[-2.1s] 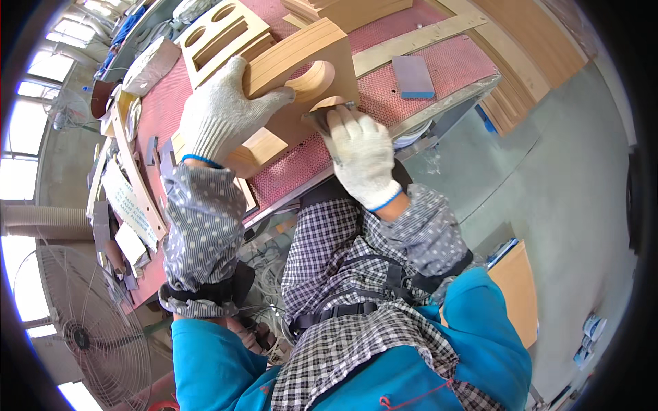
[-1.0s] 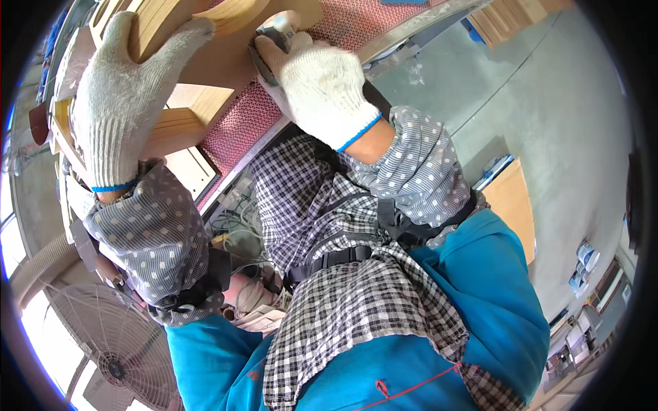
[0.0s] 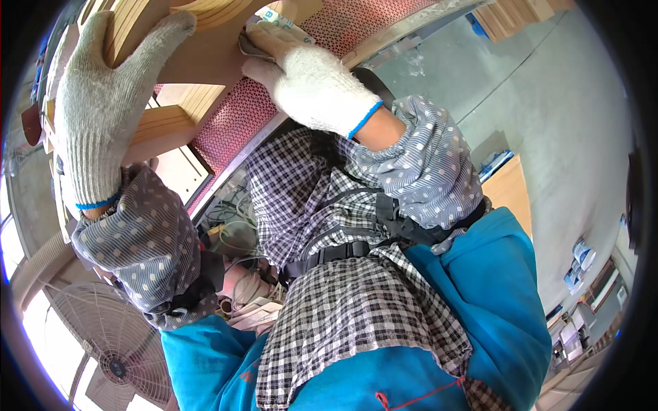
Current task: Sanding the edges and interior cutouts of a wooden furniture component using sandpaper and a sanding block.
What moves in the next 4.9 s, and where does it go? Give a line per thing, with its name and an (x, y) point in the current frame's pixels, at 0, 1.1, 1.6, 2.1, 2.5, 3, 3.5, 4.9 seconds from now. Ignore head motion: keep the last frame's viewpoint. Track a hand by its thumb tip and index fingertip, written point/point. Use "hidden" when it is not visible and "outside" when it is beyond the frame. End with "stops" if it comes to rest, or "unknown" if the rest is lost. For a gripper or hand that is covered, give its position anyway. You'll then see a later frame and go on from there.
folded sandpaper sheet: (262, 35) (262, 41) (256, 31) (269, 32) (268, 25) (259, 33) (259, 30) (248, 36)
left hand: (175, 28)/(133, 23) (174, 32)/(135, 33) (182, 26)/(135, 42) (185, 29)/(146, 28) (184, 25)/(143, 34) (189, 30)/(139, 32) (197, 21)/(146, 18) (183, 26)/(136, 22)
right hand: (251, 63)/(255, 35) (255, 55)/(249, 52) (262, 20)/(249, 32) (294, 19)/(292, 35) (255, 25)/(241, 34) (273, 51)/(254, 36) (277, 38)/(275, 36) (268, 42)/(250, 30)

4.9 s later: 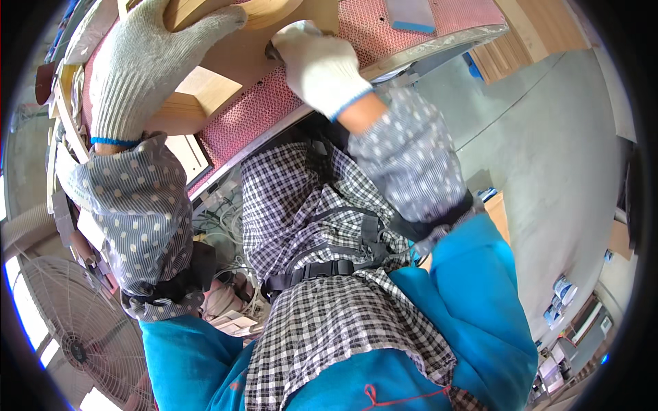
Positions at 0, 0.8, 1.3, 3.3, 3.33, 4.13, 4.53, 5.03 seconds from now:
folded sandpaper sheet: (278, 45) (288, 44) (293, 53) (329, 65) (326, 65) (299, 19) (298, 19) (285, 0)
left hand: (238, 13)/outside (245, 20)/(207, 7) (244, 17)/(203, 3) (233, 35)/outside (231, 35)/outside (224, 41)/outside (253, 18)/(199, 4) (246, 18)/(193, 8)
right hand: (294, 55)/(281, 40) (305, 58)/(294, 48) (294, 75)/(289, 59) (348, 105)/(348, 61) (346, 103)/(345, 57) (336, 54)/(315, 13) (292, 58)/(291, 22) (278, 32)/(283, 7)

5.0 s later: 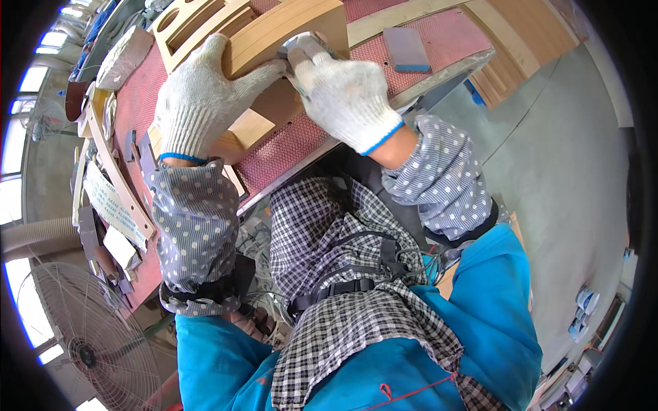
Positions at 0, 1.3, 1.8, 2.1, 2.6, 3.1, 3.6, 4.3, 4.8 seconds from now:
folded sandpaper sheet: (302, 53) (290, 58) (291, 58) (293, 60) (303, 68) (303, 64) (296, 72) (300, 58) (298, 51)
left hand: (274, 69)/(228, 58) (262, 73)/(233, 44) (255, 78)/(231, 55) (262, 77)/(233, 54) (254, 79)/(233, 53) (257, 79)/(232, 49) (255, 76)/(230, 45) (260, 78)/(229, 47) (264, 74)/(234, 44)
right hand: (299, 81)/(301, 60) (296, 70)/(292, 59) (280, 70)/(270, 78) (288, 62)/(281, 74) (312, 59)/(306, 65) (299, 56)/(290, 67) (293, 84)/(289, 76) (307, 82)/(306, 72) (303, 76)/(302, 71)

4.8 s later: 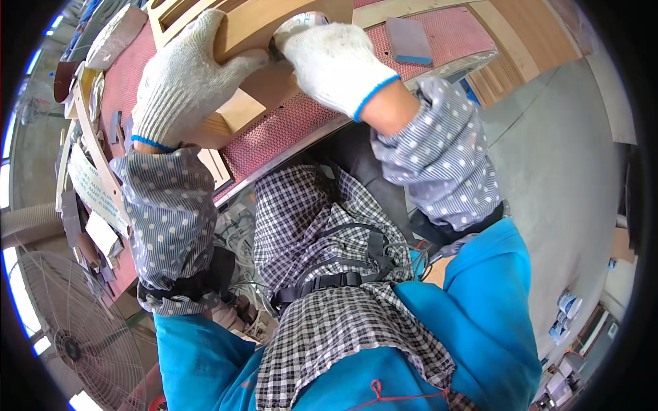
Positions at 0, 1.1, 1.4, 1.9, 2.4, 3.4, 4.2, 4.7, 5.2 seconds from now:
folded sandpaper sheet: (292, 33) (277, 45) (285, 36) (295, 50) (292, 38) (285, 34) (278, 43) (276, 53) (295, 31)
left hand: (254, 55)/(224, 23) (245, 58)/(219, 27) (253, 59)/(221, 28) (246, 61)/(220, 27) (253, 56)/(226, 27) (253, 57)/(220, 26) (246, 58)/(217, 33) stops
right hand: (295, 60)/(295, 55) (284, 63)/(279, 57) (269, 59)/(260, 65) (303, 40)/(296, 47) (304, 25)/(300, 33) (299, 63)/(299, 53) (291, 68)/(283, 55) (276, 68)/(270, 70) (274, 42)/(274, 49)

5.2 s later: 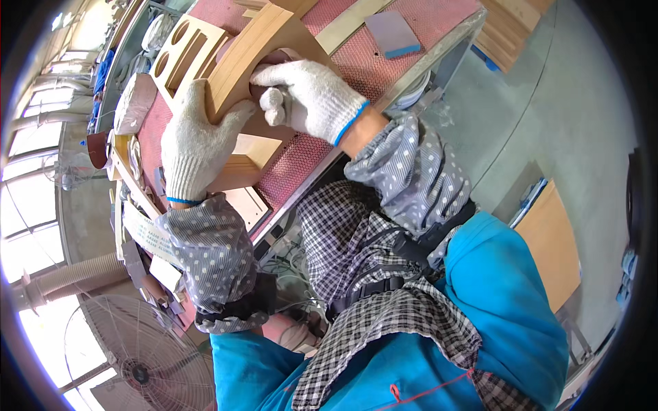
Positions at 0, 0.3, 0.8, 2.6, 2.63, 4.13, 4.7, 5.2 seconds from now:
folded sandpaper sheet: (269, 72) (266, 81) (271, 81) (271, 96) (273, 94) (263, 94) (265, 86) (268, 78)
right hand: (256, 88)/(258, 95) (272, 58)/(276, 69) (289, 67)/(305, 84) (287, 102)/(276, 97) (292, 105)/(280, 99) (286, 108)/(279, 103) (269, 111)/(273, 111) (270, 84)/(268, 97)

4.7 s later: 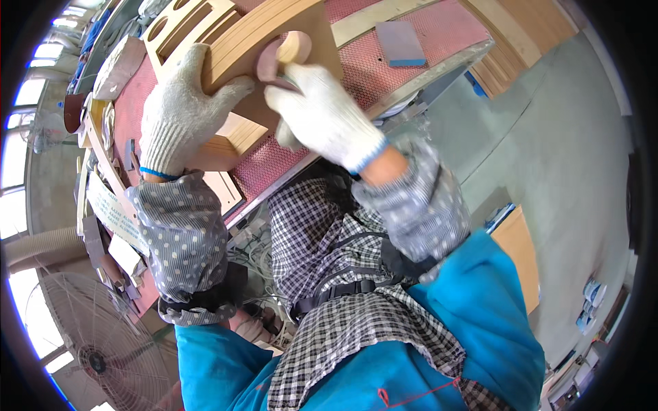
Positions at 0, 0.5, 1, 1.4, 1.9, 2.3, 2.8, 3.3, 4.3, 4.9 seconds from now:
stack of wooden panels with round and rectangular cutouts: (251, 95) (252, 95) (254, 93) (254, 96) (256, 93) (253, 93) (259, 90) (256, 86) (255, 64) (229, 88)
folded sandpaper sheet: (273, 66) (283, 57) (280, 50) (275, 59) (276, 67) (274, 66) (269, 58) (377, 124) (369, 110) (376, 107)
left hand: (243, 81)/(215, 59) (243, 77)/(217, 55) (243, 80)/(215, 58) (250, 81)/(214, 59) (247, 79)/(216, 56) (254, 81)/(220, 58) (253, 78)/(220, 55) (251, 84)/(220, 61) (188, 65)/(178, 53) (188, 111)/(183, 90)
right hand: (272, 92)/(274, 93) (283, 63)/(278, 76) (269, 75)/(264, 79) (287, 81)/(282, 75) (285, 78)/(283, 69) (292, 80)/(284, 71) (278, 69)/(282, 68) (397, 151)/(379, 117) (385, 136)/(370, 106) (391, 134)/(377, 105)

